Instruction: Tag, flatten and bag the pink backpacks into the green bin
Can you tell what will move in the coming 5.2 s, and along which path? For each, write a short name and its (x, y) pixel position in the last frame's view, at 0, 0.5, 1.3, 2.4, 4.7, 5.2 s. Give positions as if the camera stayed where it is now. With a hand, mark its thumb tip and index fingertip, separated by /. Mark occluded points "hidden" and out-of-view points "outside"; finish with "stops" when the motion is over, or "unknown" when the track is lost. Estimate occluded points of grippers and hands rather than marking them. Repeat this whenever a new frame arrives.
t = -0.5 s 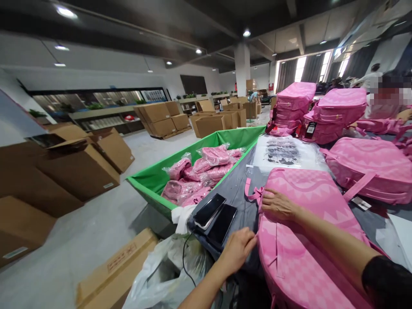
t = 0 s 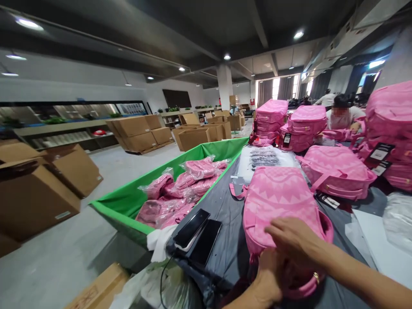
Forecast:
pink patterned backpack: (283, 219) (295, 224) (279, 232) (285, 225) stops
left hand: (295, 270)/(299, 279) (299, 267)/(301, 252) outside/(305, 289) outside unknown

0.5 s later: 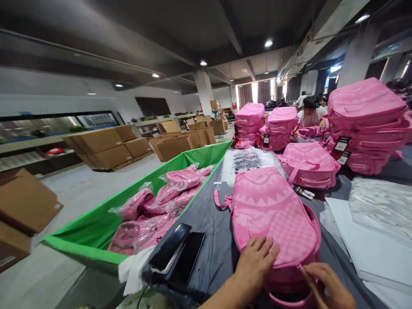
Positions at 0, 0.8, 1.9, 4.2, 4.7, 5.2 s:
pink patterned backpack: (274, 221) (259, 232) (266, 224) stops
left hand: (280, 264)/(281, 249) (282, 308)/(284, 285) outside unknown

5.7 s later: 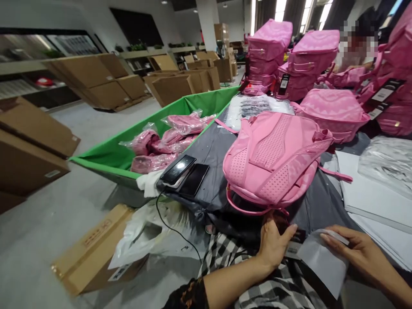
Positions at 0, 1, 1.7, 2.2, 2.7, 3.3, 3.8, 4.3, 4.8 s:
translucent white paper sheet: (324, 259) (294, 240) (299, 233) (315, 234) (321, 240) (325, 240) (319, 238) (295, 232) (305, 233)
black barcode hang tag: (293, 246) (297, 246) (292, 238) hidden hidden hidden hidden (290, 240) (283, 244)
left hand: (292, 225)/(282, 212) (279, 231)/(270, 228) (282, 203)/(279, 207) (276, 208)/(279, 206) (279, 213)/(276, 212) (279, 215)/(279, 216) (279, 219)/(278, 213) (283, 218)/(280, 215) (281, 217)/(275, 214)
right hand: (321, 239)/(320, 242) (282, 214)/(283, 216) (292, 208)/(290, 205) (280, 220)/(275, 215) (283, 224)/(278, 217) (282, 217)/(278, 215) (283, 213)/(282, 216) (302, 210)/(298, 209) outside

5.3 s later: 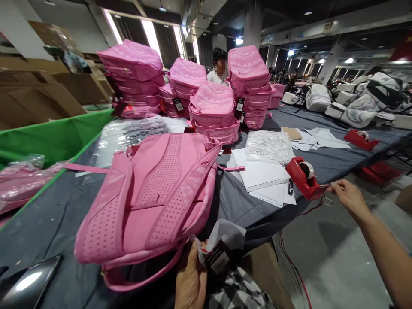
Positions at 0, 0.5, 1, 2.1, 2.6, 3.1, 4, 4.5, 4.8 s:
pink patterned backpack: (156, 197) (156, 197) (156, 197) (156, 197) (181, 200) (197, 202) (184, 199) (191, 193) (185, 189)
translucent white paper sheet: (225, 236) (221, 240) (204, 254) (209, 259) hidden hidden hidden hidden hidden
black barcode hang tag: (219, 258) (212, 262) (202, 268) (207, 272) hidden hidden hidden hidden hidden
left hand: (199, 239)/(196, 240) (196, 239)/(199, 238) (191, 244)/(194, 229) (187, 245)/(197, 230) (46, 257)/(87, 260) (96, 142)/(91, 153) (156, 145)/(148, 149) (191, 147)/(190, 140) (219, 139)/(221, 134)
right hand: (325, 181)/(329, 186) (231, 221)/(241, 223) (196, 232)/(201, 232) (179, 242)/(200, 242) unknown

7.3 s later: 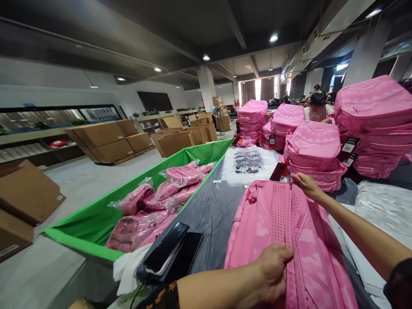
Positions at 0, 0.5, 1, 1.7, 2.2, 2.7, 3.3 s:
pink patterned backpack: (286, 249) (283, 248) (277, 242) (273, 268) (267, 253) (268, 243) (266, 233)
left hand: (304, 250)/(303, 253) (287, 253)/(277, 275) (263, 192)/(263, 187) (247, 199)/(247, 202) (276, 217)/(265, 199) (274, 215)/(268, 200) (268, 214)/(267, 198)
right hand: (292, 174)/(297, 182) (286, 188)/(287, 186) (282, 194)/(282, 189) (266, 201)/(267, 199) (268, 195)/(266, 190) (278, 196)/(276, 190) (237, 192)/(239, 188)

